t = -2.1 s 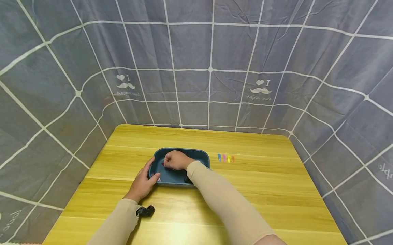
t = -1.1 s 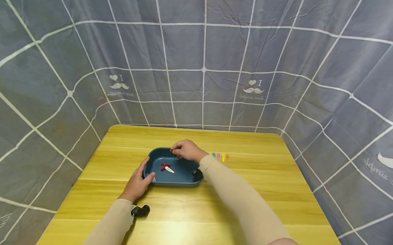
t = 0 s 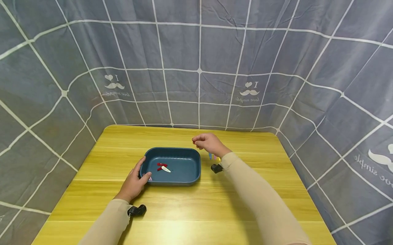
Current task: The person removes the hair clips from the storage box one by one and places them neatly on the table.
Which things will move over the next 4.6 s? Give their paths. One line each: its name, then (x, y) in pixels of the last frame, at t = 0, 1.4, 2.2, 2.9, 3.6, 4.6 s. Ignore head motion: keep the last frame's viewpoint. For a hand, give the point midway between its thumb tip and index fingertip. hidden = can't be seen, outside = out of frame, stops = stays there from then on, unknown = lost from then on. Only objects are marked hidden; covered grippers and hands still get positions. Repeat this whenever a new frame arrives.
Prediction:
red hair clip: (195, 142) (225, 145) (228, 151) stops
right hand: (191, 142) (223, 144) (226, 152) (225, 154) stops

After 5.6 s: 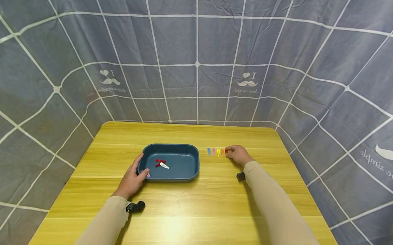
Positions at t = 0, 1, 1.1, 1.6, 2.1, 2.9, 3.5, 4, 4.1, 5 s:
right hand: (224, 152) (225, 153) (224, 153) (225, 153) (224, 147) (195, 139) (180, 144) (171, 148) (169, 149) (163, 156)

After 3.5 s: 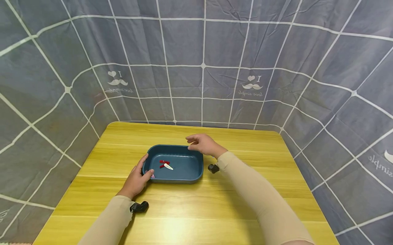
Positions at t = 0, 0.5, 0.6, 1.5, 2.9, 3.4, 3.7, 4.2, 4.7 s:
right hand: (184, 144) (175, 147) (174, 148) (167, 154) (161, 167) (161, 168) (161, 168) (162, 166) (160, 164)

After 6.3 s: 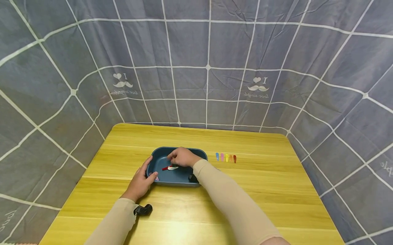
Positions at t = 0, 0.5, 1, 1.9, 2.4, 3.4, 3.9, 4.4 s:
red hair clip: (171, 161) (177, 154) (186, 146) (217, 141) (232, 145) (239, 154) stops
right hand: (167, 160) (172, 154) (182, 147) (212, 140) (230, 144) (237, 154) stops

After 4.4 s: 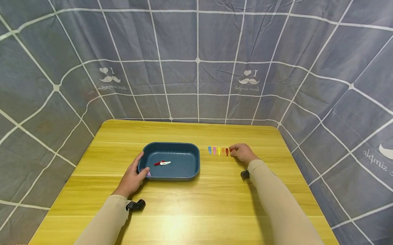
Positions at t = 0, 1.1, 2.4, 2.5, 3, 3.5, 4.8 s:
right hand: (228, 151) (228, 151) (229, 150) (229, 149) (214, 139) (187, 141) (159, 163)

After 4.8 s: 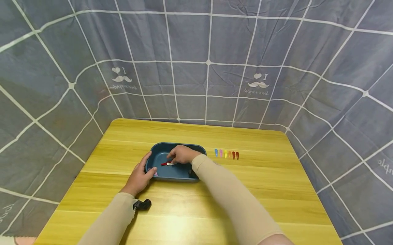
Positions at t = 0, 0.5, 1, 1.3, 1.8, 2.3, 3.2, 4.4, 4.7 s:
white hair clip: (171, 163) (171, 164) (171, 165) (171, 165) (170, 163) (173, 157) (178, 145) (213, 138) (223, 137)
right hand: (166, 162) (167, 166) (167, 166) (167, 165) (168, 164) (171, 162) (175, 147) (211, 136) (221, 134)

